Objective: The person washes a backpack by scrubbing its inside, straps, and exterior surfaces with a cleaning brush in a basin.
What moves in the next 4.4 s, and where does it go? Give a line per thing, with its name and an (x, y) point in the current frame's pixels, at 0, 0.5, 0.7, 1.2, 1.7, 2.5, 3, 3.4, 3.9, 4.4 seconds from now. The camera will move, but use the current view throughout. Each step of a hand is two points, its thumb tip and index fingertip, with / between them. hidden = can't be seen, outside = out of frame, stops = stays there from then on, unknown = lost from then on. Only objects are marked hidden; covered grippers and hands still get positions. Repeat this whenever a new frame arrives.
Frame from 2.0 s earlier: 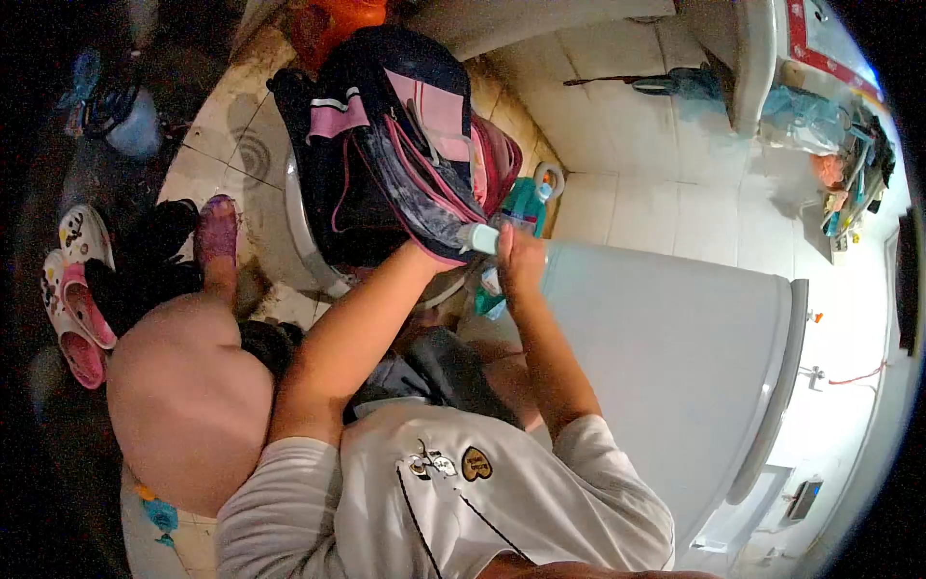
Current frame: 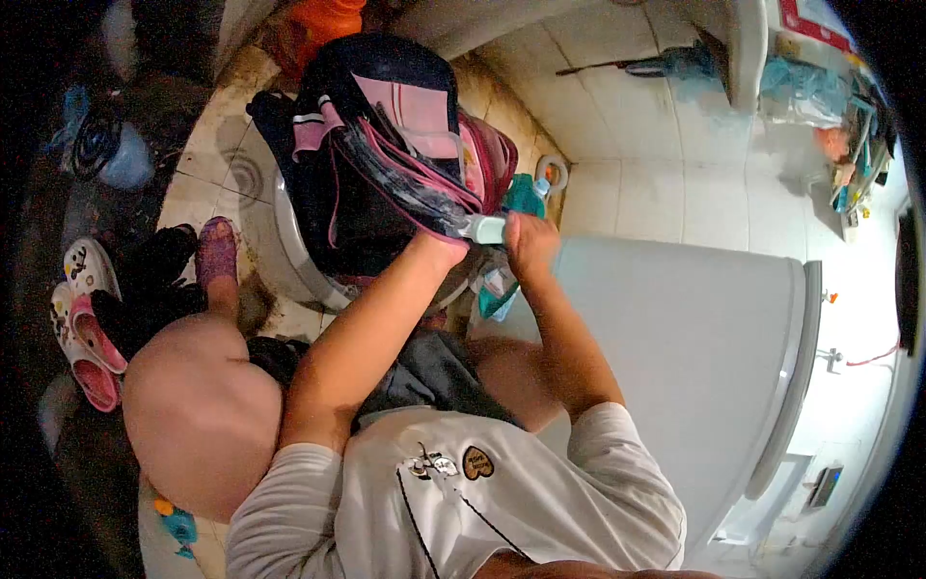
mint green scrubbing brush: (499, 230) (468, 221) (469, 220) (479, 232) (476, 237) (509, 231) (476, 228) (490, 224) (522, 205) (496, 217)
navy backpack with pink pocket: hidden hidden hidden (385, 152) (420, 155) (448, 164) (413, 146) (419, 145) (416, 142) (432, 151)
right hand: (507, 214)/(508, 224) (488, 201)/(493, 213) (486, 198)/(495, 210) (496, 200)/(498, 221) (502, 208)/(504, 229) (518, 209)/(520, 229) (499, 200)/(507, 213) (506, 202)/(515, 215) (545, 185)/(540, 206) (515, 194)/(517, 212)

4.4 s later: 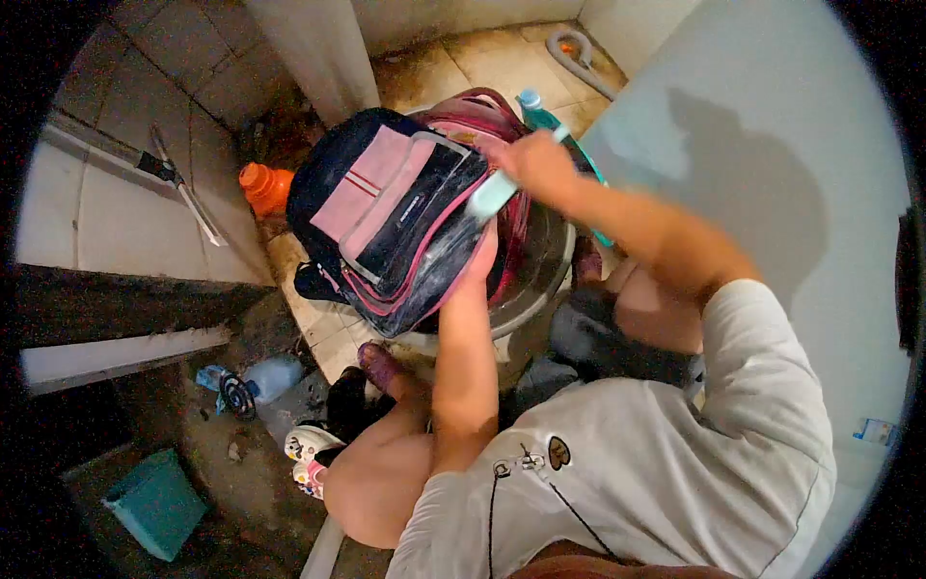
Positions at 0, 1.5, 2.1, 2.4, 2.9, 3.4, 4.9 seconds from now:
mint green scrubbing brush: (503, 185) (497, 134) (528, 185) (510, 193) (468, 197) (424, 277) (468, 205)
navy backpack with pink pocket: (391, 216) (394, 215) (421, 221) (409, 216) (386, 213) (388, 212) (381, 219)
left hand: (474, 198)/(465, 170) (473, 214)/(459, 205) (492, 214)/(493, 223) (345, 217)/(332, 206) (374, 252)/(367, 233) (359, 247)/(345, 231) (363, 255)/(351, 238)
right hand: (494, 153)/(517, 158) (502, 129)/(513, 126) (546, 204)/(537, 189) (526, 212)/(515, 193) (480, 223)/(470, 209) (460, 263)/(444, 250) (490, 209)/(476, 201)

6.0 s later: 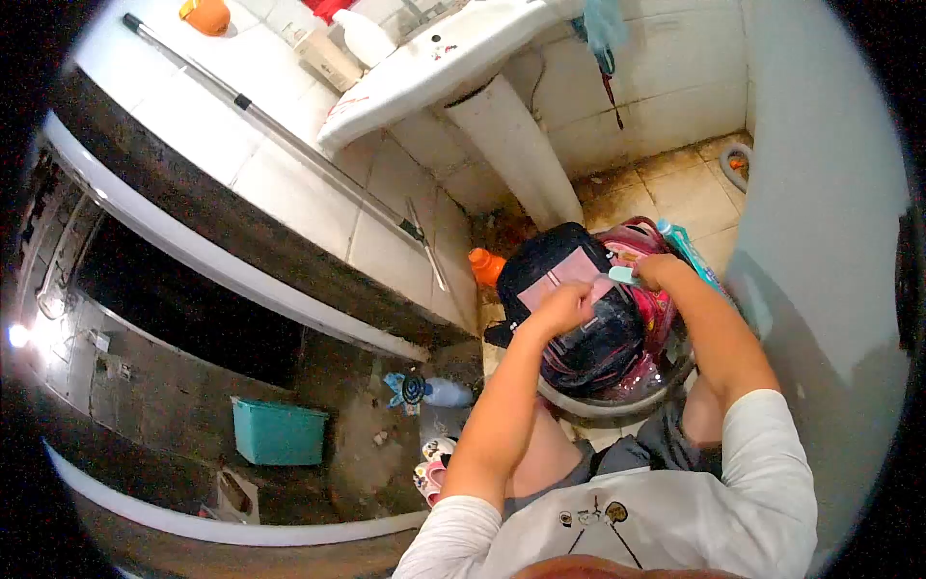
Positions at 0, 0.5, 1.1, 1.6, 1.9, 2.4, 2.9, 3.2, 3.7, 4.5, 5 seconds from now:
mint green scrubbing brush: (627, 276) (653, 271) (650, 277) (648, 278) stops
left hand: (587, 308)/(586, 299) (564, 269)/(555, 269) (573, 314)/(570, 314) (584, 318)/(578, 315) (583, 319)/(578, 316) (582, 316)/(575, 309) (578, 319)/(574, 313) (578, 320)/(573, 313) (576, 320)/(573, 314) (576, 318)/(573, 314) (578, 272)/(569, 270)
right hand: (646, 279)/(634, 269) (676, 278)/(665, 270) (673, 284)/(660, 274) (673, 287)/(661, 277) (670, 286)/(660, 279) stops

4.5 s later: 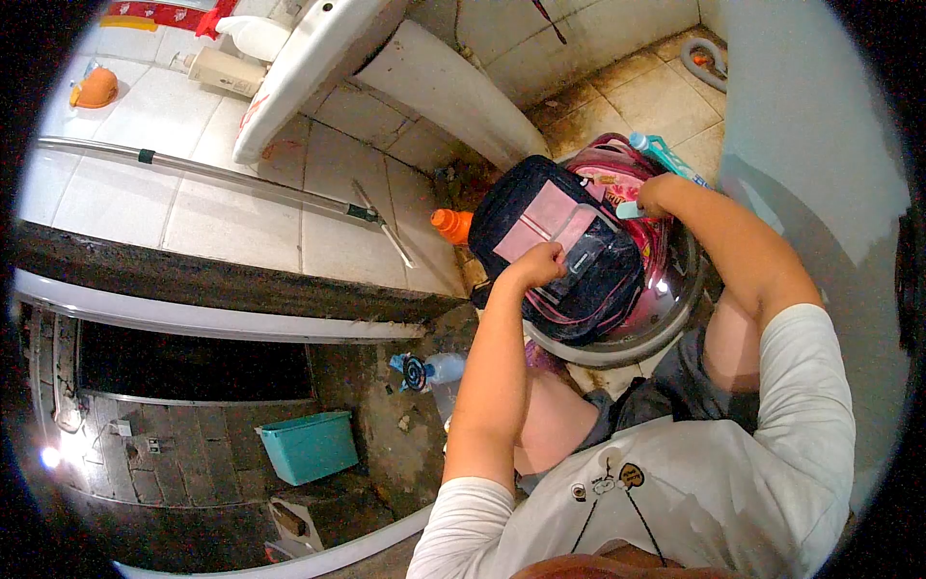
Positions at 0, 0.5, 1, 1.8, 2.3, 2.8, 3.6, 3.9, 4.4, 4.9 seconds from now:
mint green scrubbing brush: (634, 210) (632, 208) (632, 209) (633, 209) (635, 210) (632, 211) (672, 302) (647, 313) (640, 318) (582, 279)
left hand: (561, 267)/(557, 263) (549, 218)/(539, 218) (516, 200)/(505, 206) (519, 201)/(505, 210) (518, 203)/(505, 209) (518, 204)/(504, 212) (512, 309)/(507, 312) (512, 301)/(507, 295) (518, 281)/(512, 267) (517, 284)/(513, 269)
right hand: (654, 210)/(648, 205) (655, 210)/(647, 203) (658, 210)/(647, 204) (656, 211)/(646, 203) (658, 211)/(649, 203) (655, 212)/(651, 205) (687, 295)/(692, 283) (662, 305)/(660, 296) (647, 310)/(651, 302) (597, 285)/(587, 273)

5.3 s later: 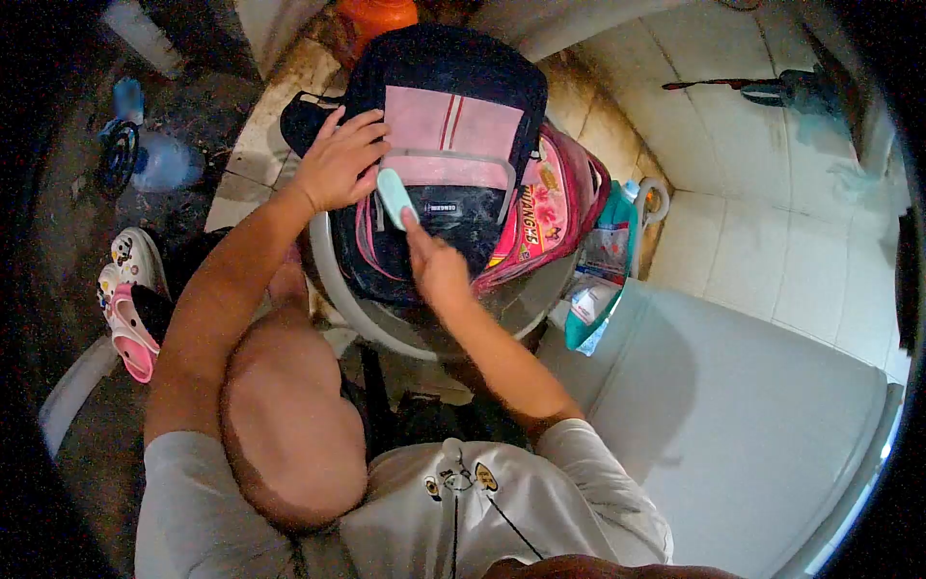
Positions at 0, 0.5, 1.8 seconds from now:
mint green scrubbing brush: (402, 211) (474, 166) (398, 213)
left hand: (368, 165)/(386, 140) (370, 164)/(392, 131) (369, 153)/(391, 115)
right hand: (436, 231)/(431, 203) (462, 203)/(463, 181) (417, 245)/(411, 215)

